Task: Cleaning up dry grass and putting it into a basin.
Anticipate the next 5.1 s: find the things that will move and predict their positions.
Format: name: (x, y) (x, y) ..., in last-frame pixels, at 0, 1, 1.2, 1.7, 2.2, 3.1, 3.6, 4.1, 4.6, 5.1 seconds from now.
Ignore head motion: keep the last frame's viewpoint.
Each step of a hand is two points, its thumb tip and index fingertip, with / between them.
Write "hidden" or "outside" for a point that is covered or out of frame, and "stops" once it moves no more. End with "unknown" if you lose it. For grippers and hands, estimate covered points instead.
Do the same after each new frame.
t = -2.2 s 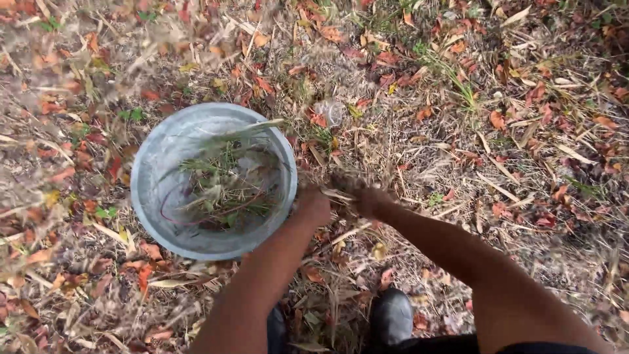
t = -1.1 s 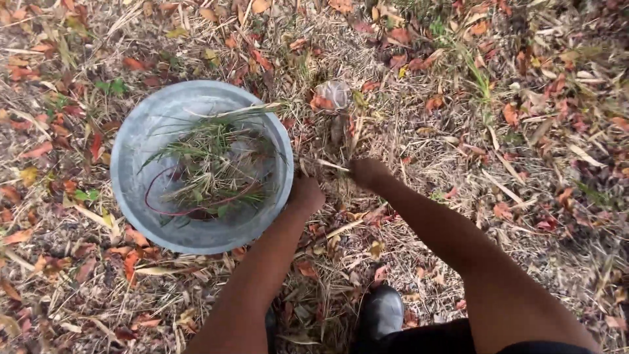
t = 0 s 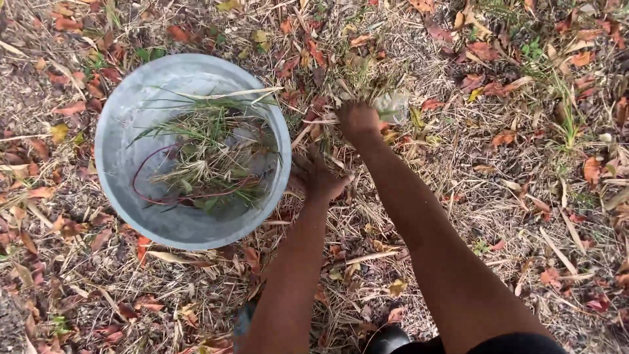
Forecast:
bunch of dry grass: (339, 106) (349, 78) (345, 98) (335, 70) (347, 108) (354, 136) (386, 72) (336, 77) (362, 153) (367, 175)
clear plastic cup: (391, 106) (391, 106) (391, 106) (391, 106) (399, 114) (410, 125) (512, 48) stops
left hand: (349, 178)/(311, 151) (352, 169)/(308, 141) (353, 170)/(310, 144) (353, 168)/(311, 140) (351, 167)/(307, 139) (348, 171)/(339, 181) (352, 172)/(332, 182) (354, 173)/(323, 171) (354, 174)/(328, 168) (360, 188)/(362, 170)
right hand: (347, 123)/(351, 115) (359, 91)/(368, 89) (352, 106)/(360, 105) (349, 72)/(351, 46) (369, 108)/(371, 103) (375, 139)/(377, 132) (401, 85)/(413, 79) (347, 105)/(350, 89) (378, 163)/(383, 133) (374, 206)/(383, 192)

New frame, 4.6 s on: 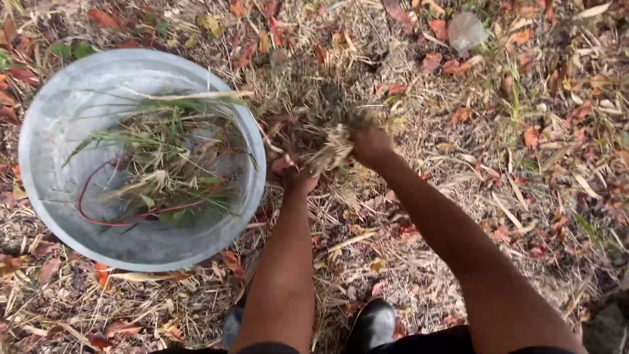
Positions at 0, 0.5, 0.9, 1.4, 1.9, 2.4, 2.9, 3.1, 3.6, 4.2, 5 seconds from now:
gray-blue plastic basin: (143, 160) (143, 160) (143, 160) (143, 160) (143, 160) (143, 160) (143, 160) (153, 167) (171, 132) outside outside
bunch of dry grass: (332, 146) (339, 167) (332, 194) (336, 173) (202, 22) (190, 152) (194, 141) outside stops
left hand: (325, 166)/(297, 162) (333, 181)/(333, 163) (278, 190)/(242, 193) (341, 186)/(342, 187) (140, 113)/(123, 78) (115, 176)/(57, 144) (175, 185)/(166, 144) (55, 151)/(37, 137) (63, 155)/(52, 148) outside outside
right hand: (348, 154)/(350, 123) (348, 196)/(354, 181) (361, 198)/(377, 156) (350, 179)/(337, 189) (211, 83)/(207, 130) (182, 171)/(188, 115) (204, 166)/(201, 135) (255, 150)/(275, 125) (280, 116)/(288, 112) outside outside

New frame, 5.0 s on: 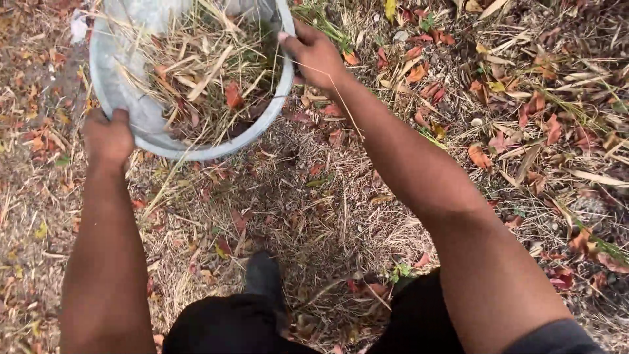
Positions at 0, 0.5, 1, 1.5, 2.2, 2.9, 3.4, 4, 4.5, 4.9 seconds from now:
gray-blue plastic basin: (193, 61) (170, 95) (173, 122) stops
small tuft of green grass: hidden hidden hidden hidden hidden hidden (227, 141) (255, 116) (273, 100) (362, 81)
left hand: (122, 110)/(118, 112) (122, 151)/(128, 152) (134, 170)/(136, 169) (222, 201)/(216, 186) (233, 181)/(236, 179) (229, 148)/(225, 136) (228, 151)/(227, 146) (254, 130)/(258, 137) (268, 117)/(272, 127) (349, 96)/(348, 101)
right hand: (280, 38)/(277, 23) (225, 92)/(230, 89) (237, 138)/(242, 134) (246, 130)/(244, 126) (247, 176)/(249, 177) (270, 161)/(270, 157) (262, 157)/(262, 159) (296, 138)/(293, 146) (368, 127)/(373, 134) (459, 136)/(458, 134)

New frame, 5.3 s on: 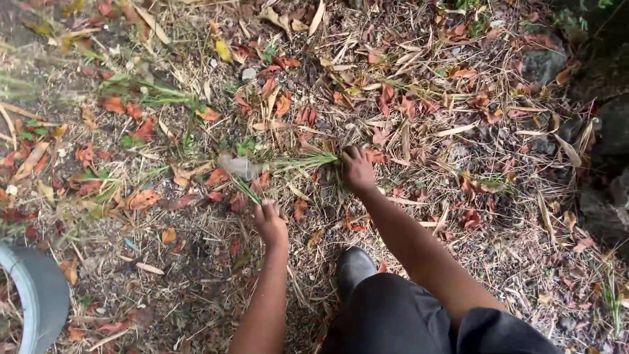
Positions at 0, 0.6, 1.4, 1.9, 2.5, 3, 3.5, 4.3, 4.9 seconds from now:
small tuft of green grass: (250, 192) (292, 166) (285, 157) (196, 143) (323, 166) (332, 184) (338, 108) (370, 171) (373, 184)
left hand: (265, 197)/(273, 200) (304, 175)/(305, 185) (321, 159)/(309, 151) (212, 128)/(238, 139) (329, 180)/(321, 193) (327, 196)/(324, 204) (348, 116)/(350, 139) (365, 185)/(358, 197) (363, 194)/(353, 201)
right hand: (345, 169)/(339, 150) (334, 147)/(335, 148) (332, 172)/(331, 173) (388, 163)/(389, 161) (354, 169)/(348, 170) (373, 117)/(361, 128) (346, 160)/(344, 169) (409, 102)/(397, 109) (392, 115)/(392, 126)

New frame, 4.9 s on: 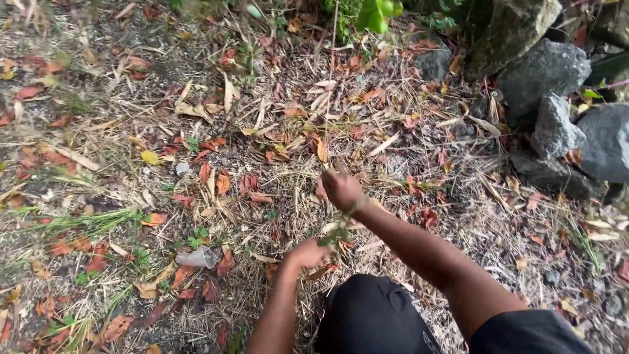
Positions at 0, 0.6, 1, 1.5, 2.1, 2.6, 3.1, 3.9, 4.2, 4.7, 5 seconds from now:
small tuft of green grass: (336, 234) (216, 199) (243, 200) (227, 205) (217, 199) (213, 199) (255, 212) (297, 232) (264, 229) (79, 131) (126, 189)
bunch of long green grass: hidden hidden (349, 142) (305, 132) (257, 121) (278, 120) (281, 44) (234, 198) (175, 215) (157, 95) (196, 132)
left hand: (329, 248)/(324, 257) (229, 208)/(234, 218) (253, 206)/(257, 216) (237, 206)/(249, 215) (228, 209)/(234, 222) (221, 208)/(229, 227) (258, 219)/(266, 229) (293, 238)/(292, 242) (268, 230)/(270, 236) (71, 154)/(67, 160) (126, 207)/(130, 218)
right hand: (322, 174)/(327, 181) (381, 213)/(392, 210) (364, 166)/(371, 157) (346, 193)/(342, 196) (271, 137)/(275, 117) (285, 146)/(285, 152) (272, 66)/(269, 71) (256, 154)/(260, 153) (211, 186)/(187, 180) (187, 124)/(183, 94) (217, 162)/(219, 144)

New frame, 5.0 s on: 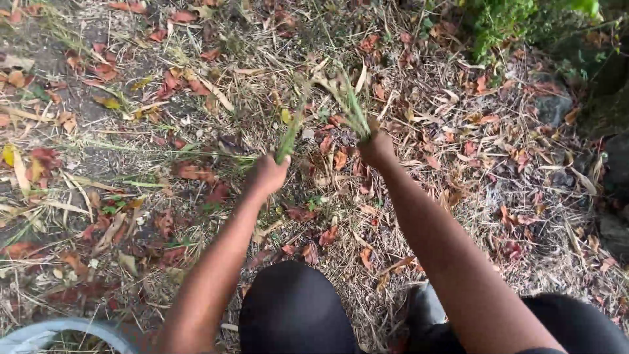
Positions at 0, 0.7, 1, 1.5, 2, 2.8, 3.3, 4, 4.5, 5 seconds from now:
small tuft of green grass: (288, 140) (274, 201) (244, 179) (247, 185) (273, 198) (203, 264) (198, 246) (198, 221) (181, 228) (232, 203)
bunch of long green grass: (352, 108) (294, 172) (293, 171) (278, 166) (309, 209) (258, 226) (240, 225) (280, 210) (239, 159) (249, 171)
left hand: (287, 156)/(279, 166) (265, 218)/(263, 210) (258, 198)/(265, 179) (247, 200)/(240, 190) (265, 213)/(260, 199) (222, 264)/(223, 267) (195, 235)/(183, 229) (205, 209)/(198, 202) (196, 222)/(179, 226) (225, 221)/(220, 199)
right hand: (361, 140)/(365, 125) (313, 170)/(304, 152) (310, 171)/(301, 151) (309, 172)/(313, 167) (327, 210)/(321, 187) (288, 232)/(278, 213) (265, 231)/(251, 220) (276, 230)/(283, 213) (262, 177)/(269, 158) (268, 169)/(259, 163)

